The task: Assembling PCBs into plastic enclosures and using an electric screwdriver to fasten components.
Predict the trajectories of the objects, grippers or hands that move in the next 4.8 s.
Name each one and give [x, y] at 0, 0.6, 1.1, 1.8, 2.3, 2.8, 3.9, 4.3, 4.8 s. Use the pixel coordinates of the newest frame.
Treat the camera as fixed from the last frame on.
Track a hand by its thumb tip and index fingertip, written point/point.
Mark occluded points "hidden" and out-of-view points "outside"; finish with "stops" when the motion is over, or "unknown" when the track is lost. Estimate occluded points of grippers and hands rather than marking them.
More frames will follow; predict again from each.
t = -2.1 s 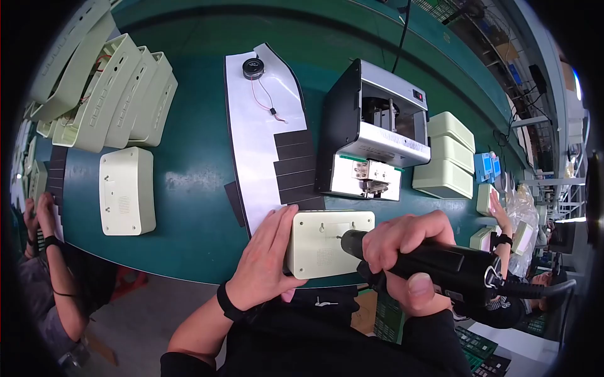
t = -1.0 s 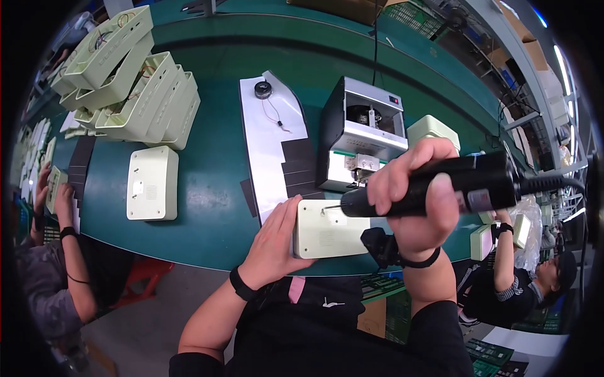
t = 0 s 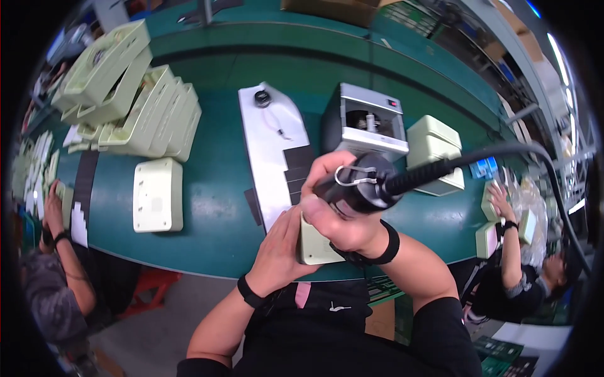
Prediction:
black electric screwdriver: [354, 188] [443, 154] [385, 296] [368, 274] [452, 158] [468, 247] [437, 255] [500, 236] [489, 275]
pale green closed enclosure: [323, 240] [336, 235] [330, 233] [334, 228] [338, 235] [336, 232] [335, 233] [331, 219] [411, 229]
left hand: [318, 263]/[304, 207] [318, 260]/[301, 204] [320, 258]/[301, 201] [318, 260]/[304, 203] [320, 261]/[303, 205] [315, 259]/[301, 201] [312, 260]/[300, 203] [299, 239]/[285, 195] [378, 241]/[384, 204]
right hand: [316, 204]/[331, 176] [437, 138]/[425, 130] [361, 330]/[367, 260] [311, 300]/[329, 254] [446, 133]/[436, 127] [472, 249]/[457, 223] [416, 262]/[417, 233] [525, 225]/[503, 205] [505, 273]/[493, 259]

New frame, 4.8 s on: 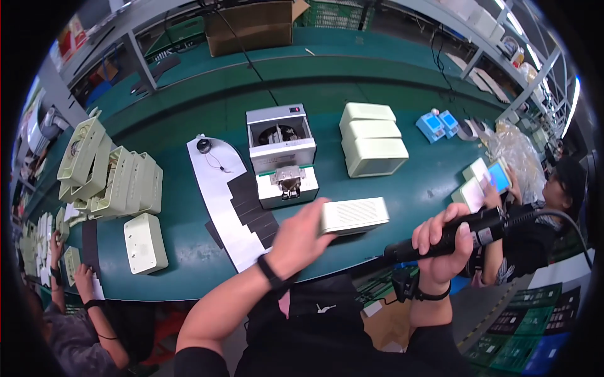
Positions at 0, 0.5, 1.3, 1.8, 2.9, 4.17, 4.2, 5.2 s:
black electric screwdriver: [448, 236] [449, 255] [384, 179] [322, 136] [337, 169] [319, 181] [317, 183] [332, 161]
pale green closed enclosure: [354, 216] [449, 182] stops
pale green closed enclosure: [145, 244] [145, 244] [286, 249] [293, 239] stops
left hand: [333, 236]/[325, 201] [244, 230]/[202, 208] [271, 282]/[265, 233] [285, 270]/[251, 216] [283, 268]/[252, 217] [282, 268]/[255, 217] stops
right hand: [468, 226]/[448, 216] [466, 245]/[458, 231] [381, 159]/[373, 151] [303, 126]/[305, 123] [318, 165]/[320, 160] [297, 182]/[298, 168] [295, 186]/[297, 171] [323, 148]/[318, 140]

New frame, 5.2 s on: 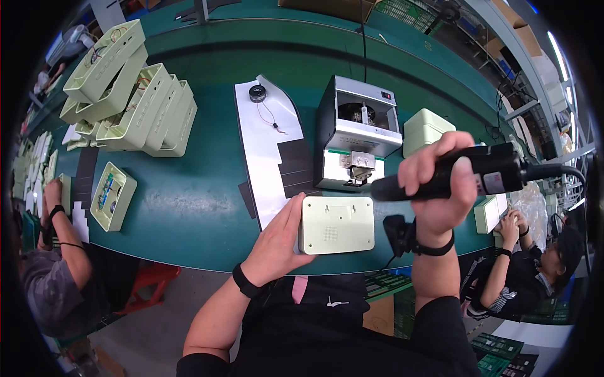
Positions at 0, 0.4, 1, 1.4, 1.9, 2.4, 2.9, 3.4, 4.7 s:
black electric screwdriver: [448, 176] [428, 163] [409, 172] [363, 176] [388, 166] [437, 153] [384, 268] [366, 259] [451, 247]
right hand: [449, 161]/[435, 146] [422, 141]/[406, 139] [405, 158]/[385, 139] [323, 177]/[332, 158] [351, 161]/[350, 144] [428, 135]/[416, 130] [342, 289]/[356, 239] [311, 279]/[322, 240] [442, 248]/[433, 224]

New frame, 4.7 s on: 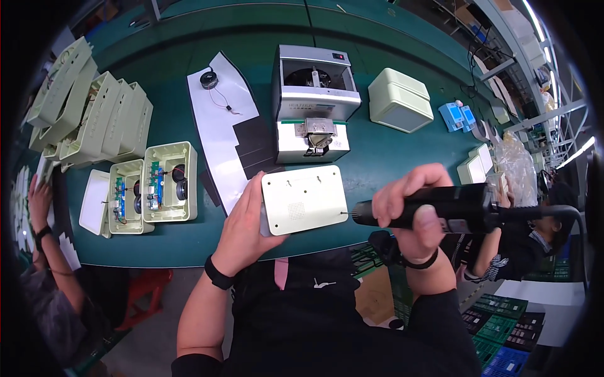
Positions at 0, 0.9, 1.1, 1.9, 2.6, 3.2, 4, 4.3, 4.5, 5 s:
black electric screwdriver: [429, 209] [512, 157] [533, 174] [530, 250] [501, 218] [379, 103] [358, 74] stops
pale green closed enclosure: hidden [304, 192] [299, 179] [390, 182] [399, 126] stops
right hand: [418, 211]/[405, 184] [527, 119]/[488, 102] [534, 131]/[500, 115] [530, 238]/[515, 221] [493, 190]/[483, 187] [368, 71]/[365, 85] [398, 114]/[407, 99] [298, 194]/[301, 171] [239, 206]/[235, 177] [197, 199]/[200, 165]

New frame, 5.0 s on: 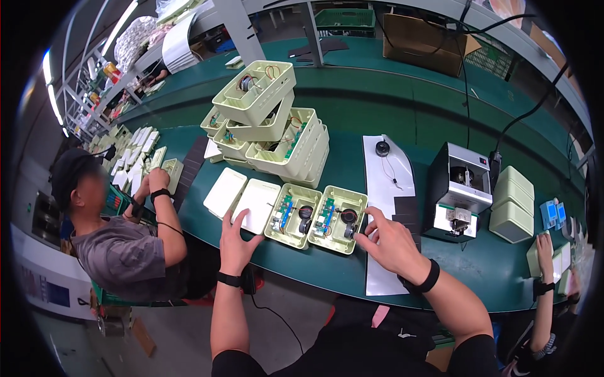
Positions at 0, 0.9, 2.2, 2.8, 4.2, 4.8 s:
open enclosure with PCB and speakers: [338, 220] [338, 220] [344, 211] [412, 274] [415, 269] [415, 269]
pale green lid with white panel: [256, 205] [287, 257] [471, 280] [483, 279] [402, 341] [431, 331]
left hand: [257, 238]/[246, 210] [280, 287]/[260, 261] [344, 235]/[344, 226] [376, 270]/[388, 269] [383, 336]/[388, 323] [402, 334]/[412, 325]
right hand: [358, 239]/[367, 214] [332, 247]/[338, 218] [480, 293]/[477, 291] [490, 300]/[488, 294] [420, 309]/[424, 306] [435, 284]/[436, 284]

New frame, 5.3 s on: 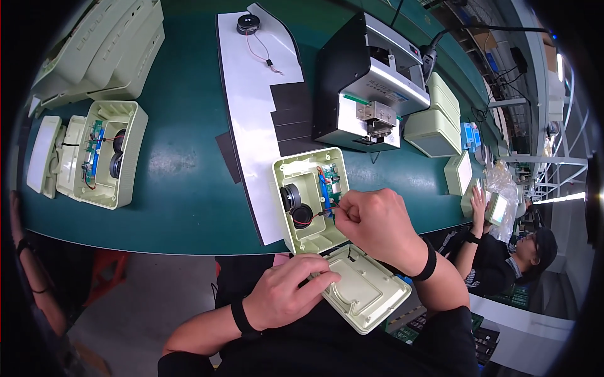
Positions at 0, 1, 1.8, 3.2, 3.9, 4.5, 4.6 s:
open enclosure with PCB and speakers: [312, 201] [312, 201] [315, 202] [314, 198] [304, 215] [295, 216] [294, 215]
pale green lid with white panel: [364, 288] [364, 232] [383, 204] hidden [378, 197] [331, 219] [329, 219]
left hand: [317, 284]/[333, 276] [353, 261]/[340, 243] [337, 257]/[320, 212] [300, 161]/[294, 159] [299, 168]/[301, 158] [360, 282]/[354, 258] [360, 282]/[355, 257]
right hand: [342, 210]/[348, 213] [365, 285]/[371, 197] [383, 268]/[391, 160] unknown

